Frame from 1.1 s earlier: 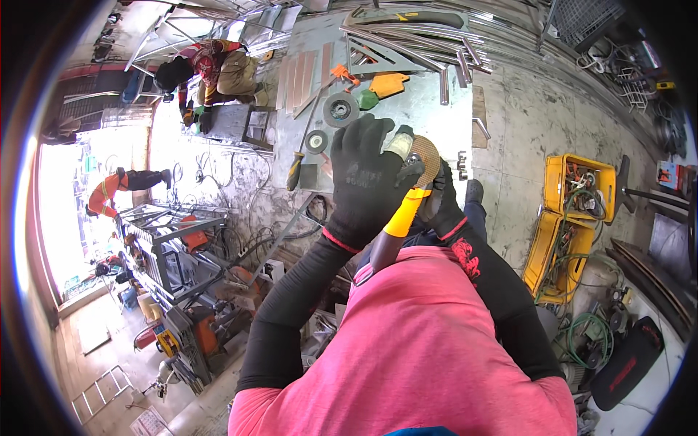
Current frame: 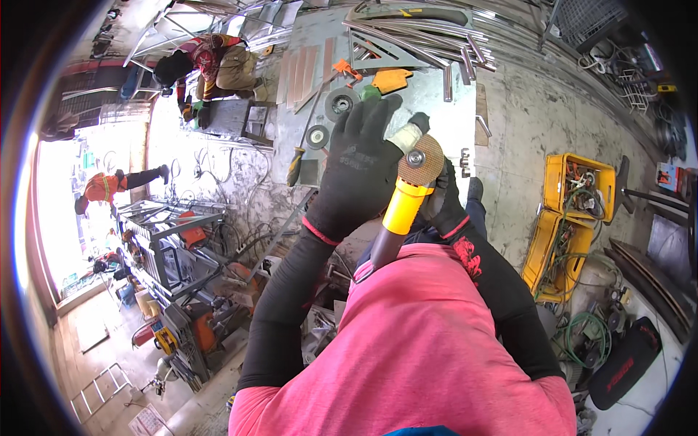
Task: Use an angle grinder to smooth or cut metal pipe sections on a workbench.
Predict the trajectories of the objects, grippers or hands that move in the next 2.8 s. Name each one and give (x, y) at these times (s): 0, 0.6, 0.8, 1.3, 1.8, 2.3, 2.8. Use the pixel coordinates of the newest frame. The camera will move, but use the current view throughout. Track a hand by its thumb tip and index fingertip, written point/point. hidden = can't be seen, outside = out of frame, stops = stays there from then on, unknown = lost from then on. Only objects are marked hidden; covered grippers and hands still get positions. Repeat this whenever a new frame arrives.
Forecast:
yellow angle grinder: (405, 206) (403, 207) (397, 218) (420, 199) (383, 168) (340, 187) (313, 218)
left hand: (404, 156)/(413, 130) (408, 162)/(387, 128) (423, 176)/(400, 135) (383, 223)/(385, 202) (374, 252)/(381, 220) (347, 256)/(326, 216) (334, 238)/(330, 221)
right hand: (441, 160)/(416, 149) (438, 157)/(413, 149) (423, 167)/(406, 151) (454, 154)/(431, 143) (378, 158)/(366, 156) (325, 199)/(324, 194) (416, 162)/(412, 139)

